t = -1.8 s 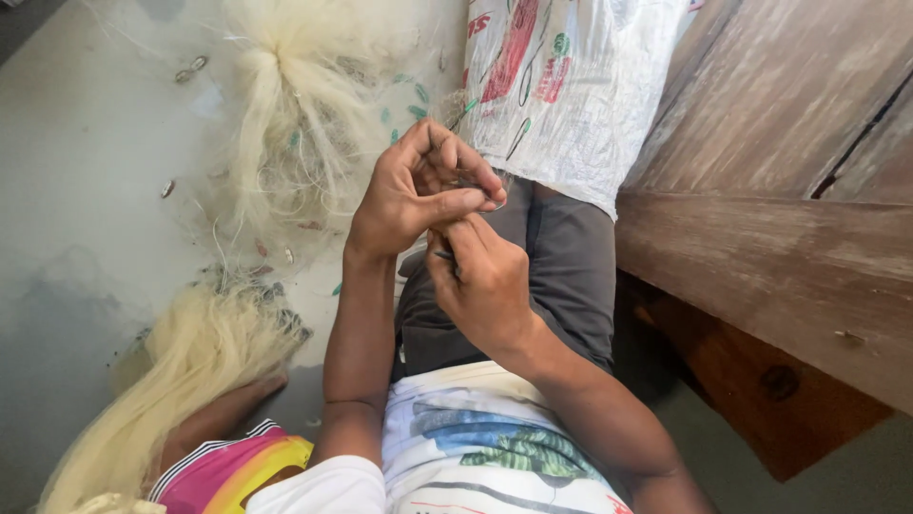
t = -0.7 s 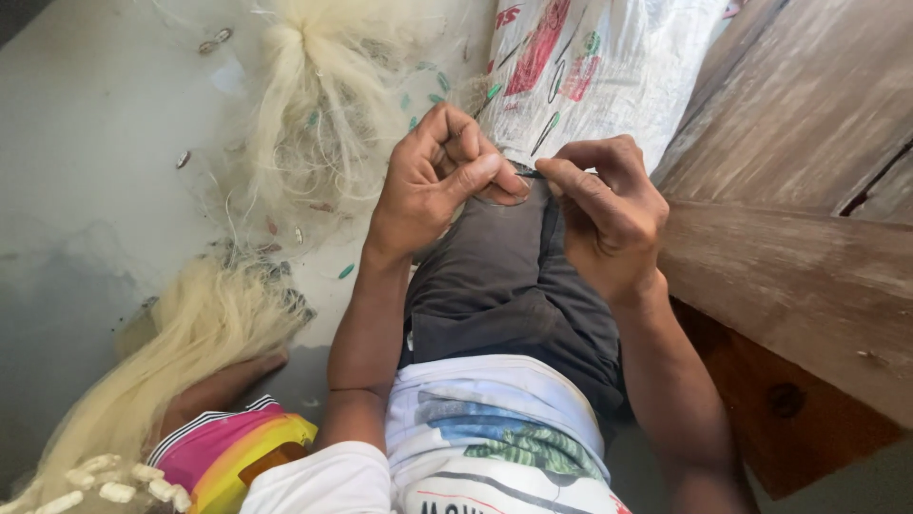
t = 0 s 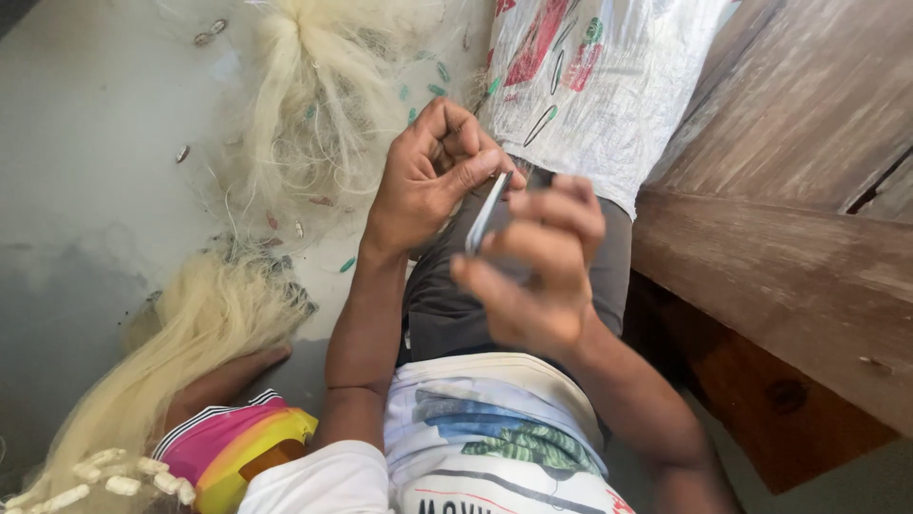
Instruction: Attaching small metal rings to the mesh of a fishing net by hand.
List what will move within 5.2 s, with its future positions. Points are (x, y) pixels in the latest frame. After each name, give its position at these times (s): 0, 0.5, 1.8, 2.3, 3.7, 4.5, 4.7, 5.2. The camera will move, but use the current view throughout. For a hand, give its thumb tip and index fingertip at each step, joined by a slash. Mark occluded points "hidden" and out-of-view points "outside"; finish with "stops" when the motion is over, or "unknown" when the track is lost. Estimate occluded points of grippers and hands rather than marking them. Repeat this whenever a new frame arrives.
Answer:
black netting needle: (486, 214) (554, 163) (533, 246) (522, 168) (509, 169) stops
fishing net section with metal rings: (502, 157) (497, 159) (497, 158) (487, 155) stops
left hand: (489, 153)/(472, 147) (485, 166)/(453, 146) (478, 163)/(438, 152) (478, 167)/(434, 155) (485, 177)/(445, 153) (458, 169)/(433, 154) (470, 170)/(442, 158) (482, 174)/(449, 154)
right hand: (460, 260)/(452, 270) (537, 166)/(528, 154) (544, 236)/(537, 223) (527, 179)/(520, 162) (510, 175)/(506, 163) (490, 351)/(497, 351) (577, 236)/(571, 228) (504, 178)/(506, 157)

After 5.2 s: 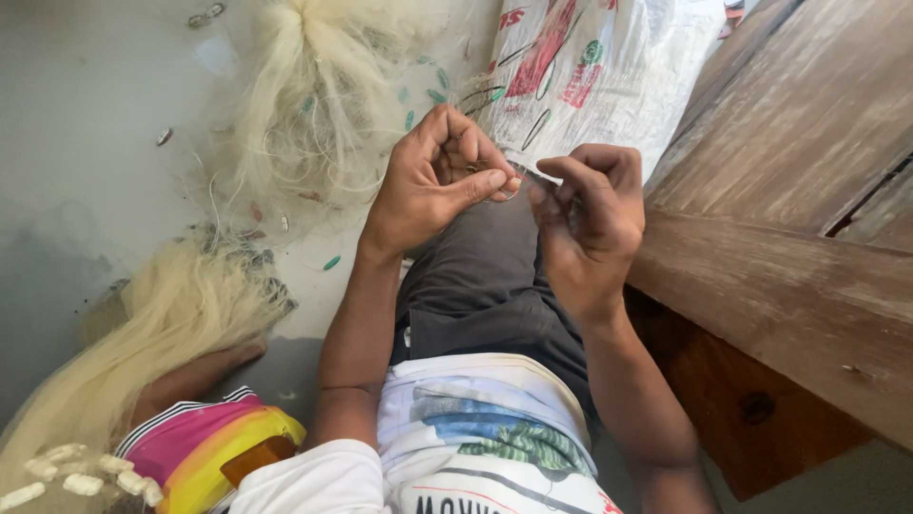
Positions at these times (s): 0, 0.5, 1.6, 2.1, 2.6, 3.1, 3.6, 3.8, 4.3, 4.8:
black netting needle: (539, 176) (578, 202) (620, 250) (552, 204) (583, 195) (598, 179) (621, 170) (623, 187) (625, 163) (555, 139)
right hand: (531, 181)/(537, 161) (578, 212)/(583, 179) (638, 252)/(632, 214) (531, 217)/(525, 205) (566, 210)/(558, 206) (585, 198)/(570, 189) (594, 195)/(584, 186) (594, 211)/(586, 198) (615, 181)/(593, 157) (554, 162)/(532, 147)

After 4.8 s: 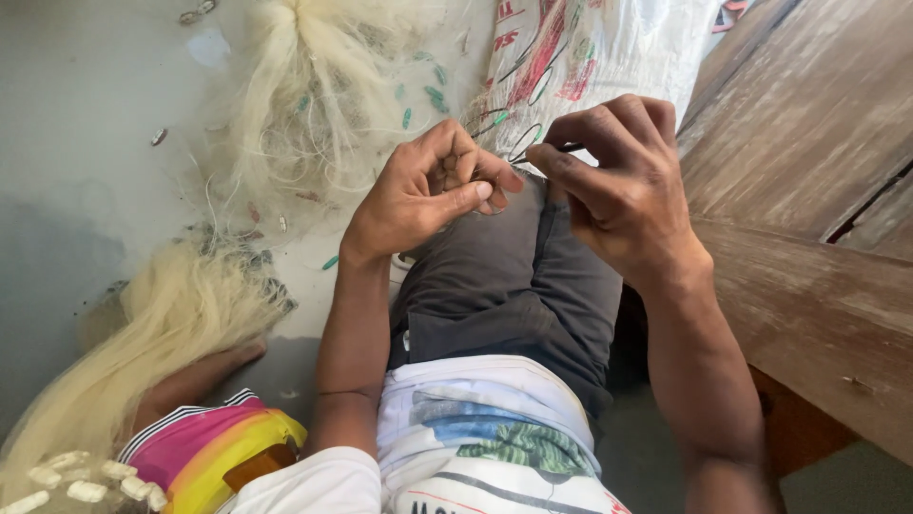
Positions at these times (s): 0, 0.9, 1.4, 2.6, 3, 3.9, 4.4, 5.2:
black netting needle: (549, 151) (531, 182) (400, 311) (551, 212) (549, 210) (557, 217) (542, 235) (542, 258)
fishing net section with metal rings: (499, 163) (502, 163) (523, 182) (513, 174) (510, 175) (512, 173) (510, 174) (508, 182)
left hand: (487, 192)/(454, 183) (487, 195)/(462, 180) (493, 203)/(460, 184) (508, 198)/(473, 197) (505, 203)/(470, 198) (504, 196)/(473, 195) (507, 205)/(476, 200) (512, 226)/(479, 220)
right hand: (549, 174)/(524, 161) (518, 200)/(492, 192) (361, 382)/(356, 380) (541, 216)/(550, 191) (543, 208)/(552, 188) (533, 228)/(534, 210) (519, 231)/(510, 230) (515, 250)/(505, 258)

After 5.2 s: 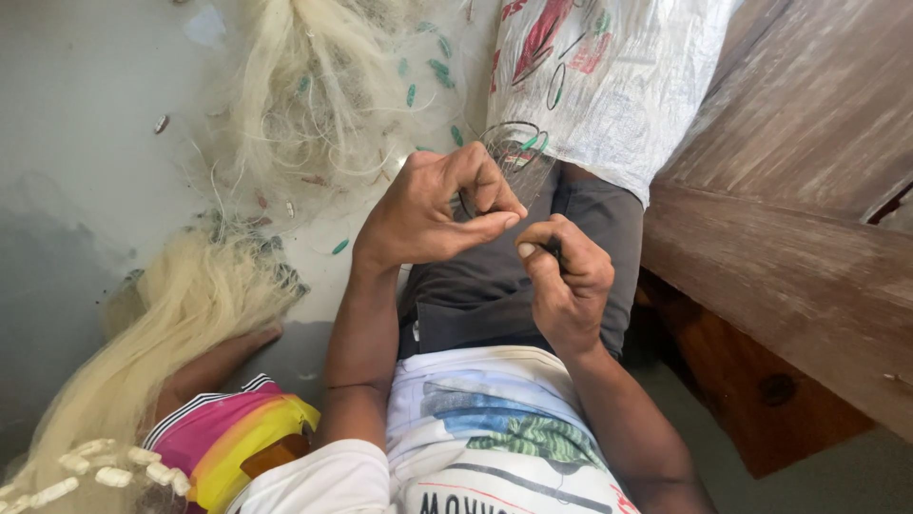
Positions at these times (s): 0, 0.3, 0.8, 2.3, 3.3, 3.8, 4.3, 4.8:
black netting needle: (552, 247) (572, 247) (577, 211) (610, 175) (605, 212) (535, 194) (528, 194) (555, 202)
left hand: (519, 215)/(483, 210) (510, 215)/(475, 213) (497, 187)/(461, 198) (485, 174)/(446, 174) (478, 160)/(448, 167) (486, 162)/(452, 173) (504, 177)/(476, 180) (499, 170)/(470, 180)
right hand: (523, 239)/(513, 248) (539, 254)/(533, 254) (550, 216)/(545, 207) (609, 205)/(613, 155) (616, 202)/(593, 184) (554, 194)/(540, 186) (512, 202)/(519, 167) (529, 204)/(554, 195)

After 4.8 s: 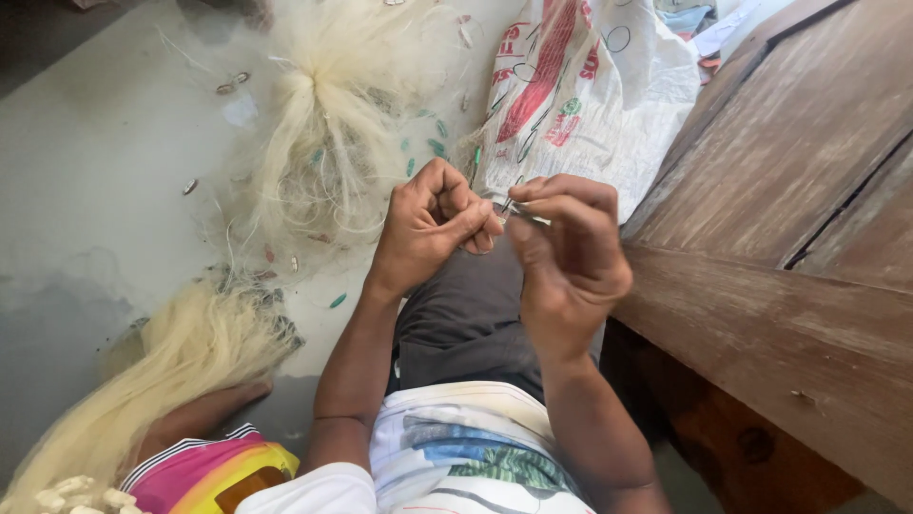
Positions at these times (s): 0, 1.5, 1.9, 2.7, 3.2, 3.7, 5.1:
black netting needle: (528, 216) (499, 233) (499, 235) (503, 224) (507, 212) (552, 204) (527, 219)
left hand: (489, 203)/(465, 211) (478, 208)/(450, 222) (475, 208)/(447, 221) (486, 209)/(461, 216) (496, 210)/(469, 214) (493, 211)/(472, 215) (492, 221)/(464, 217)
right hand: (509, 218)/(527, 210) (509, 236)/(500, 229) (509, 242)/(499, 235) (516, 226)/(510, 217) (523, 216)/(534, 193) (555, 206)/(571, 192) (509, 210)/(513, 209)

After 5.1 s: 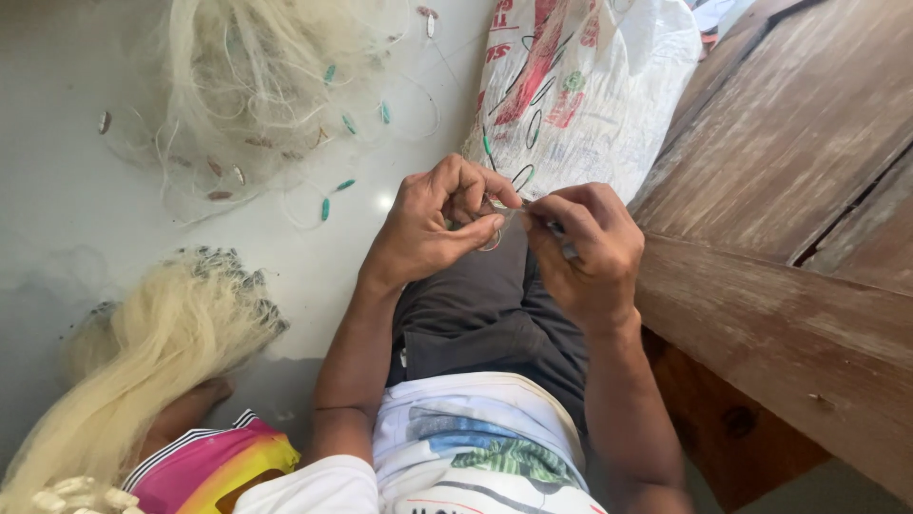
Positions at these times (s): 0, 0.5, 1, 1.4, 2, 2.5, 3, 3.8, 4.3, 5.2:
black netting needle: (545, 217) (550, 223) (531, 233) (527, 282) (577, 247) (523, 245) (528, 241) (540, 180) (576, 224) (646, 257)
fishing net section with metal rings: (499, 203) (494, 208) (493, 211) (499, 212) (474, 198) (495, 208) (515, 215) (510, 214) (502, 222) (504, 214)
left hand: (503, 216)/(474, 211) (498, 223)/(468, 214) (497, 229)/(475, 221) (503, 236)/(480, 235) (462, 206)/(431, 209) (488, 224)/(459, 228) (512, 235)/(476, 246) (518, 240)/(485, 225) (500, 227)/(457, 217) (498, 234)/(450, 222)
right hand: (525, 206)/(531, 206) (522, 202)/(527, 206) (514, 246)/(517, 247) (500, 264)/(496, 266) (568, 254)/(566, 215) (522, 253)/(523, 235) (537, 252)/(553, 230) (524, 207)/(530, 182) (565, 229)/(550, 229) (672, 294)/(667, 273)

